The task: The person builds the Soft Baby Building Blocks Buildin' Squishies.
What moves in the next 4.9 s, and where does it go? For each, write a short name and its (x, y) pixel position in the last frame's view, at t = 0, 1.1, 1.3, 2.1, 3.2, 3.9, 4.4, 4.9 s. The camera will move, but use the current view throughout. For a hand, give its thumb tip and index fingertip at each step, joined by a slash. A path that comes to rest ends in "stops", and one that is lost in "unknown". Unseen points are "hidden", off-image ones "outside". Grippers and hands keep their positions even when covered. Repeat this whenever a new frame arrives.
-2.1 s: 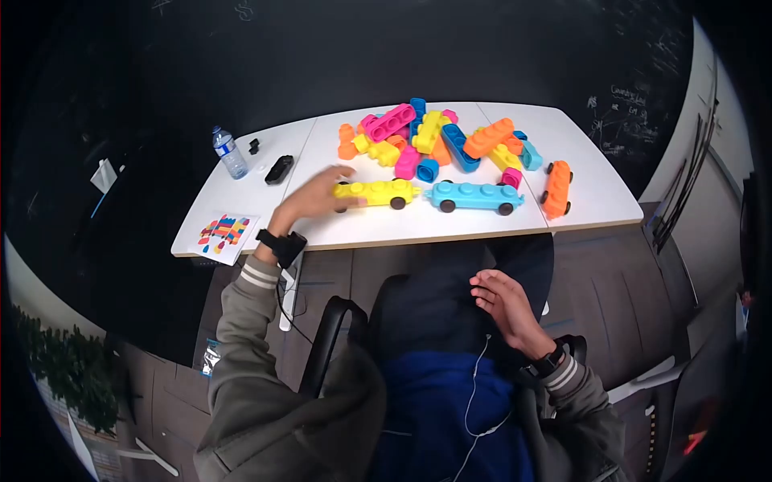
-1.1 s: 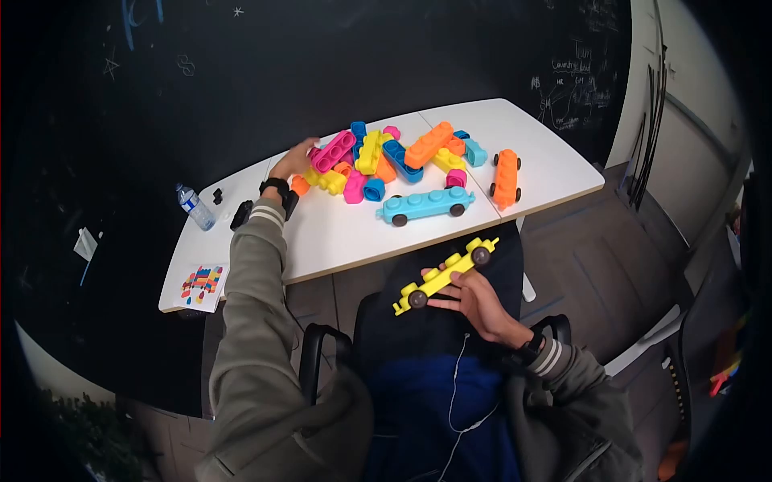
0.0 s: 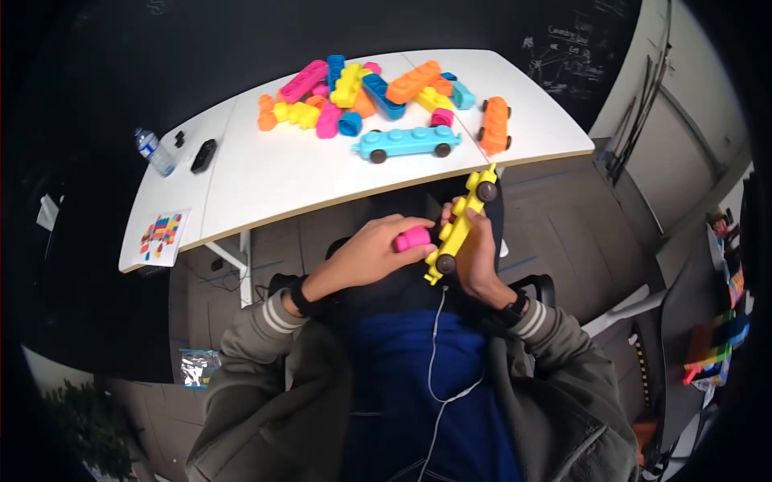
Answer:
yellow wheeled base: (462, 224) (466, 225) (458, 231) (455, 229) (454, 236) (455, 239) (450, 248) (455, 248)
small pink one-stud block: (413, 240) (431, 259) (422, 268) (424, 270) (423, 280) (420, 286) (420, 293) (422, 285)
long pink block: (304, 81) (304, 81) (304, 81) (319, 56) (431, 223) (434, 229) (430, 235) (439, 229)
left hand: (430, 253)/(432, 221) (442, 274)/(437, 248) (420, 248)/(420, 224) (322, 76)/(312, 67) (427, 232)/(435, 207) (436, 247)/(428, 200) (443, 261)/(429, 213) (340, 122)/(350, 119)
right hand: (469, 207)/(455, 198) (468, 206)/(448, 205) (470, 205)/(443, 211) (464, 200)/(441, 215) (459, 209)/(429, 203) (445, 217)/(421, 213) (442, 217)/(420, 217) (454, 204)/(431, 218)

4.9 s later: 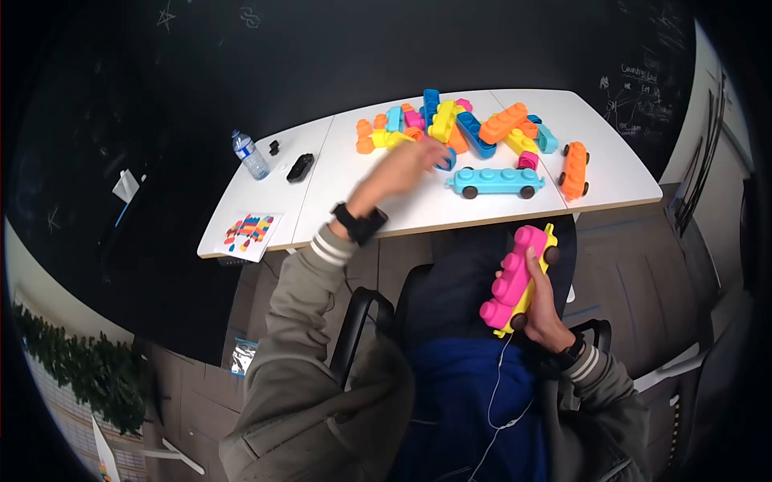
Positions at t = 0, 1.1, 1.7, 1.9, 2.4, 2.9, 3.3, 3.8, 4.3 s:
yellow wheeled base: (530, 284) (529, 284) (533, 283) (534, 282) (537, 279) (548, 279) (543, 280) (543, 278) (540, 285)
long pink block: (517, 265) (518, 263) (528, 265) (526, 266) (530, 267) (535, 262) (536, 261) (538, 260) (542, 269)
small yellow one-stud block: (380, 137) (373, 135) (493, 278) (494, 281) (497, 282) stops
light blue two-stud block: (394, 119) (394, 119) (394, 119) (394, 119) (394, 119) (394, 119) (394, 117) (393, 114) (525, 236)
left hand: (439, 157)/(447, 155) (376, 140)/(368, 127) (491, 285)/(505, 259) (496, 291)/(507, 265) (503, 291)/(504, 268) (512, 291)/(517, 254) (433, 112)/(418, 107) (398, 117)/(386, 112) (514, 260)/(515, 227)
right hand: (533, 244)/(512, 255) (531, 246)/(512, 254) (535, 248)/(515, 246) (534, 248)/(516, 246) (537, 251)/(520, 250) (553, 252)/(534, 246) (546, 252)/(530, 248) (542, 249)/(528, 244) (554, 247)/(529, 241)

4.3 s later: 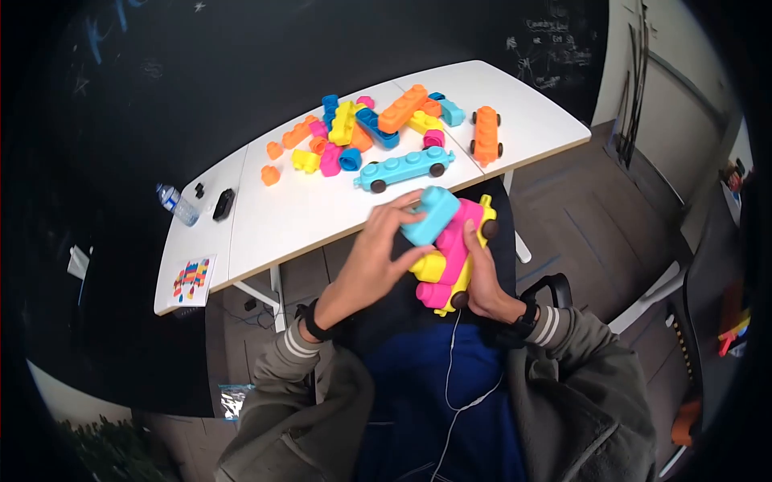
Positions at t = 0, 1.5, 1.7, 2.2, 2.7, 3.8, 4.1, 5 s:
small pink one-stud block: (433, 294) (424, 304) (423, 305) (425, 308) (431, 305) (435, 297) (435, 291) (421, 308)
long pink block: (456, 243) (452, 247) (451, 252) (443, 256) (444, 252) (451, 247) (458, 244) (444, 252)
small yellow one-stud block: (428, 266) (431, 286) (426, 286) (414, 287) (417, 282) (420, 274) (423, 267) (422, 283)
light blue two-stud block: (429, 216) (431, 235) (433, 237) (420, 246) (422, 240) (430, 233) (438, 226) (430, 242)
small orange one-stud block: (270, 175) (270, 175) (270, 175) (270, 175) hidden hidden (362, 218) (389, 231)
small orange one-stud block: (318, 146) (318, 146) (318, 146) (318, 146) (318, 146) (315, 129) (402, 229) (403, 261)
left hand: (427, 242)/(417, 209) (439, 251)/(409, 232) (440, 252)/(412, 231) (370, 177)/(392, 193) (280, 157)/(277, 156) (323, 129)/(306, 121) (397, 229)/(383, 217) (409, 228)/(399, 215)
right hand: (471, 218)/(446, 218) (457, 241)/(443, 231) (453, 246)/(436, 241) (444, 241)/(425, 234) (445, 232)/(426, 230) (455, 226)/(432, 225) (465, 219)/(438, 220) (441, 236)/(432, 233)

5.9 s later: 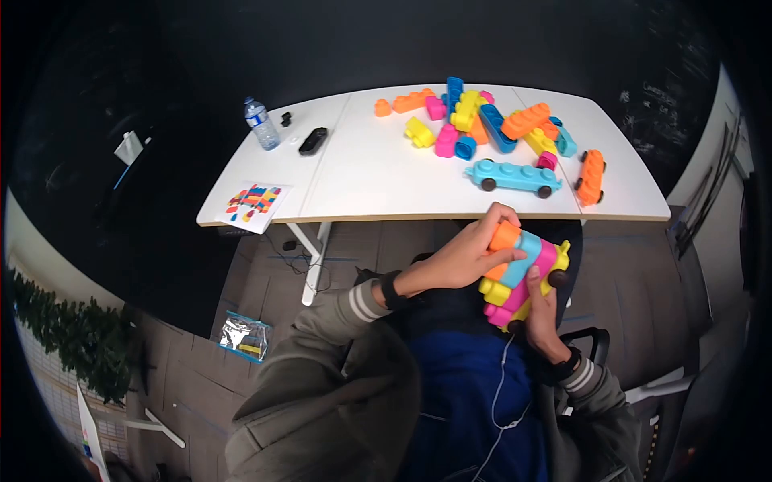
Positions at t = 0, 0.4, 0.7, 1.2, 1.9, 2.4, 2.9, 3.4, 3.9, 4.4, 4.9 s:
yellow wheeled base: (540, 289) (532, 291) (535, 283) (523, 264) (520, 266) (381, 189) (373, 177) stops
small pink one-stud block: (498, 315) (492, 315) (495, 305) (485, 296) (479, 294) (338, 183) (332, 169) stops
long pink block: (531, 275) (524, 276) (529, 266) (516, 249) (513, 250) (387, 177) (380, 165) stops
small yellow one-stud block: (495, 290) (492, 293) (496, 276) (480, 269) (476, 267) (361, 155) (355, 153) (349, 152) stops
light blue two-stud block: (521, 258) (515, 260) (521, 249) (503, 232) (500, 232) (393, 161) (389, 156) (384, 151) stops
small orange one-stud block: (505, 236) (508, 238) (510, 223) (485, 209) (483, 210) (399, 138) (392, 130) stops
small orange one-stud block: (495, 268) (494, 259) (494, 249) (471, 240) (470, 239) (373, 142) (371, 138) stops
light blue wheeled base: (514, 177) (514, 177) (514, 177) (514, 177) (514, 177) (514, 177) (514, 177) (515, 179) (500, 199) (519, 274) (524, 263)
left hand: (519, 255)/(516, 228) (516, 245)/(517, 219) (515, 280)/(509, 215) (508, 268)/(496, 213) (507, 264)/(497, 223) (380, 175)/(376, 135) (414, 140)/(382, 79) (511, 221)/(503, 163) (502, 214)/(504, 179) (510, 275)/(556, 253) (542, 139)/(529, 107)
right hand: (532, 265)/(521, 255) (526, 266)/(514, 255) (548, 252)/(518, 241) (515, 259)/(507, 241) (510, 265)/(504, 247) (501, 268)/(495, 250) (500, 269)/(495, 262) (500, 269)/(498, 261) (548, 241)/(505, 258) (545, 242)/(510, 242) (557, 234)/(521, 229)

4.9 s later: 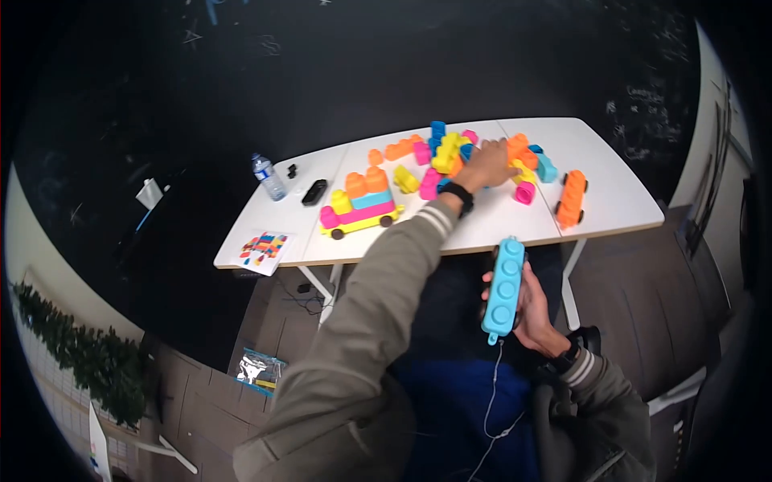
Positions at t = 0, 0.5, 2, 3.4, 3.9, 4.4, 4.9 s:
light blue wheeled base: (504, 289) (506, 272) (516, 303) (523, 296) (530, 297) (530, 294) (540, 288)
long orange block: (511, 148) (506, 194) (496, 292) (503, 298) (511, 290) (511, 288) (525, 278)
small dark blue one-stud block: (447, 189) (447, 189) (447, 189) (447, 189) (447, 195) (447, 202) (477, 271)
left hand: (516, 169)/(503, 141) (494, 215)/(482, 191) (495, 300)/(487, 259) (500, 308)/(489, 265) (475, 200)/(466, 175) (446, 205)/(445, 180) (481, 272)/(484, 259)
right hand: (528, 258)/(495, 258) (523, 260)/(511, 245) (521, 278)/(491, 274) (527, 287)/(491, 290) (535, 259)/(505, 265) (541, 259)/(507, 268) (537, 257)/(525, 254)

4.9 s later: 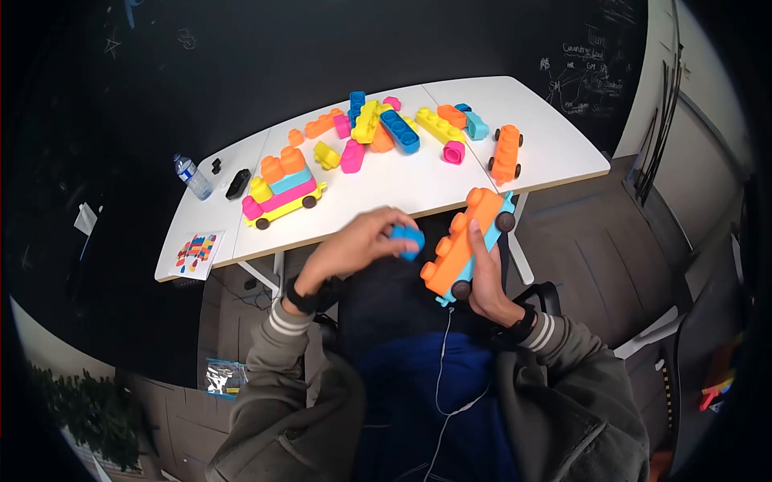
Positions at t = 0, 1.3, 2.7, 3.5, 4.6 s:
long orange block: (462, 242) (462, 245) (468, 249) (467, 247) (482, 243)
small dark blue one-stud block: (408, 241) (422, 277) (429, 283) (425, 279) (440, 269)
yellow three-stud block: (365, 122) (372, 113) (452, 224) (450, 227) (473, 219)
pink two-stud block: (352, 155) (352, 155) (352, 155) (355, 144) (430, 244)
left hand: (412, 242)/(414, 228) (380, 131)/(359, 106) (458, 237)/(442, 215) (369, 152)/(362, 136) (434, 259)/(433, 217)
right hand: (472, 218)/(460, 216) (476, 223)/(460, 217) (483, 226)/(469, 214) (481, 221)/(460, 212) (503, 217)/(479, 207)

